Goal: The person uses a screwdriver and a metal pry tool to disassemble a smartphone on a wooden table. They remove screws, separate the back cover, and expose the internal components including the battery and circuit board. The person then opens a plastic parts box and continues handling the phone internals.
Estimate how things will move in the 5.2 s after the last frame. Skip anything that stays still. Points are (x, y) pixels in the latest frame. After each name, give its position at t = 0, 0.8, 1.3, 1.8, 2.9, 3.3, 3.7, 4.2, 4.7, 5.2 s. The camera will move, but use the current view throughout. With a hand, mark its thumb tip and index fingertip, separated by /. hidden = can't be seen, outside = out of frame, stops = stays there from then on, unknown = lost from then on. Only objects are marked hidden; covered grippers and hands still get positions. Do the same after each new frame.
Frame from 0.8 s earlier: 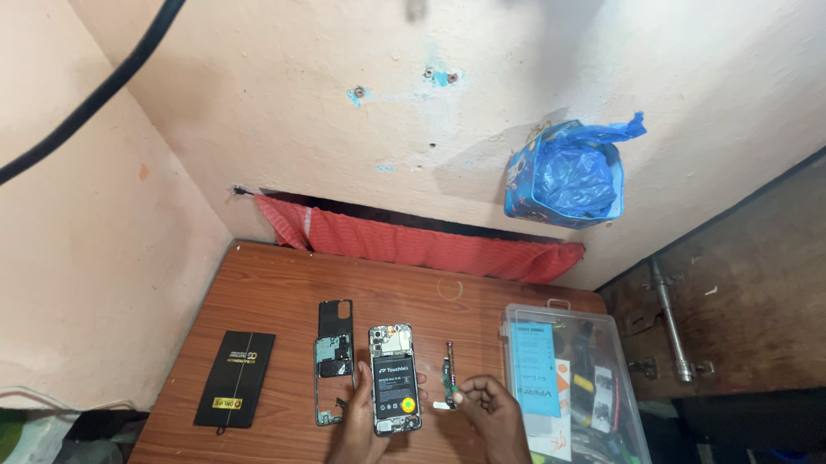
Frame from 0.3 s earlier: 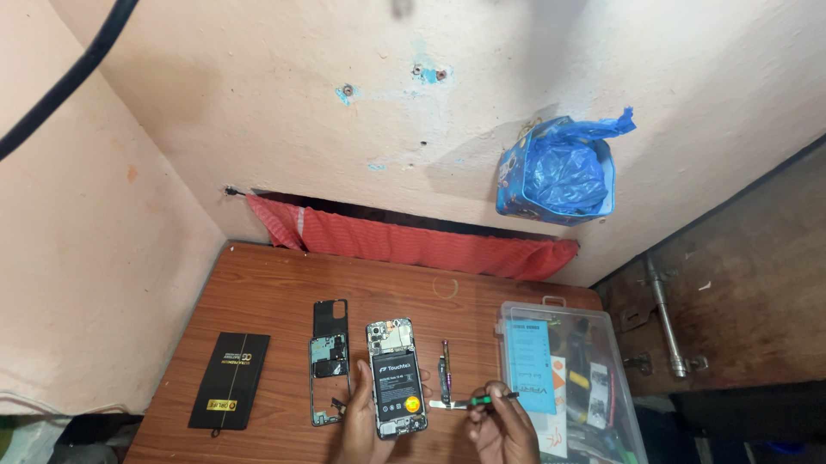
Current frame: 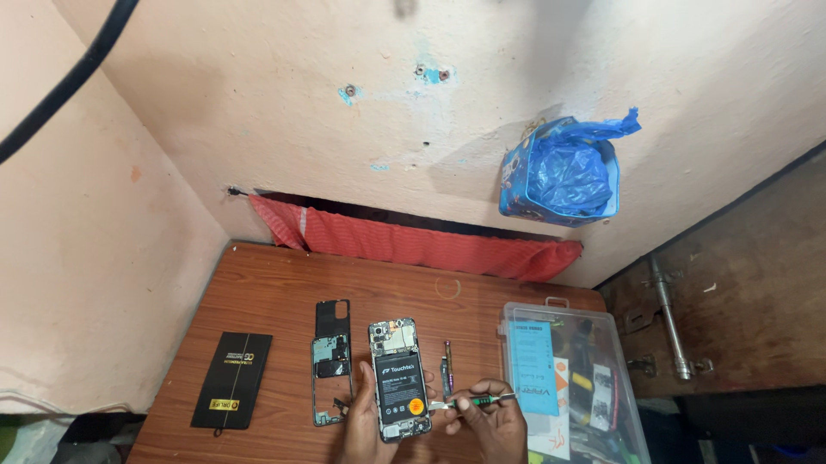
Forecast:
green-handled pry tool: (480, 401) (462, 409) (447, 406) (465, 403) hidden hidden hidden hidden hidden hidden
left hand: (361, 365)/(410, 358) (358, 367)/(407, 357) (363, 368)/(414, 368) (363, 365)/(414, 361) (360, 356)/(412, 355) (359, 358)/(407, 357) (366, 357)/(411, 356) (372, 358)/(423, 363) (374, 359)/(423, 364) (379, 357)/(427, 359)
right hand: (467, 398)/(475, 387) (447, 408)/(453, 400) (437, 404)/(441, 392) (450, 405)/(459, 395) (400, 449)/(405, 441) (401, 447)/(398, 436) (407, 441)/(402, 429) (403, 431)/(399, 424) (406, 428)/(404, 421) (410, 432)/(410, 419)

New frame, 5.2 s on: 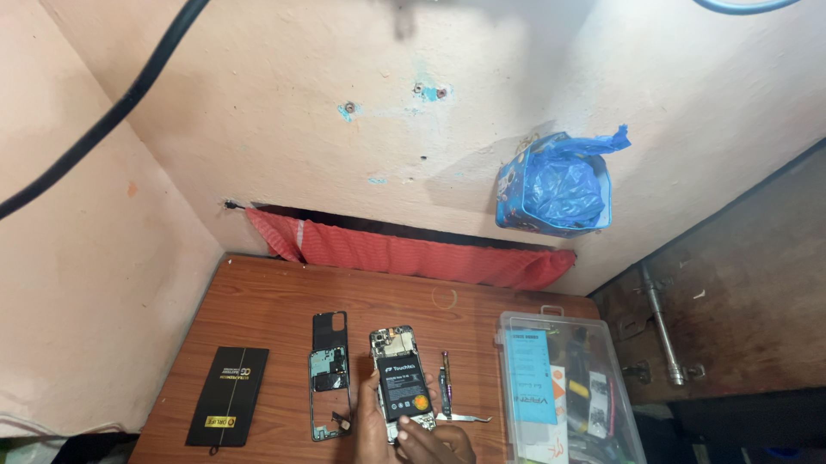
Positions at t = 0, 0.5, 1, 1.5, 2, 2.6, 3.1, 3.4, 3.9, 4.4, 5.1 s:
opened smartphone body: (401, 384) (384, 389) (393, 386) (392, 383) (393, 383) (399, 385) (401, 385) (402, 383) (403, 376) (403, 375) (394, 382)
black phone battery: (404, 387) (386, 394) (397, 387) (396, 386) (400, 385) (413, 384) (422, 383) stops
left hand: (376, 371)/(423, 371) (361, 376)/(395, 369) (381, 388)/(400, 381) (381, 383)/(386, 384) (380, 384)/(379, 386) (389, 383)/(387, 382) (389, 382)/(396, 382) (395, 384)/(408, 370) (407, 399)/(398, 373) (400, 389)/(393, 372) (395, 383)/(402, 382)
right hand: (408, 446)/(407, 433) (456, 398)/(470, 406) (400, 410)/(415, 380) (393, 411)/(404, 372) (407, 400)/(416, 372) (416, 395)/(417, 383) (429, 399)/(428, 384) (432, 399)/(429, 378) (427, 401)/(434, 380) (433, 397)/(439, 372) (429, 398)/(433, 377)

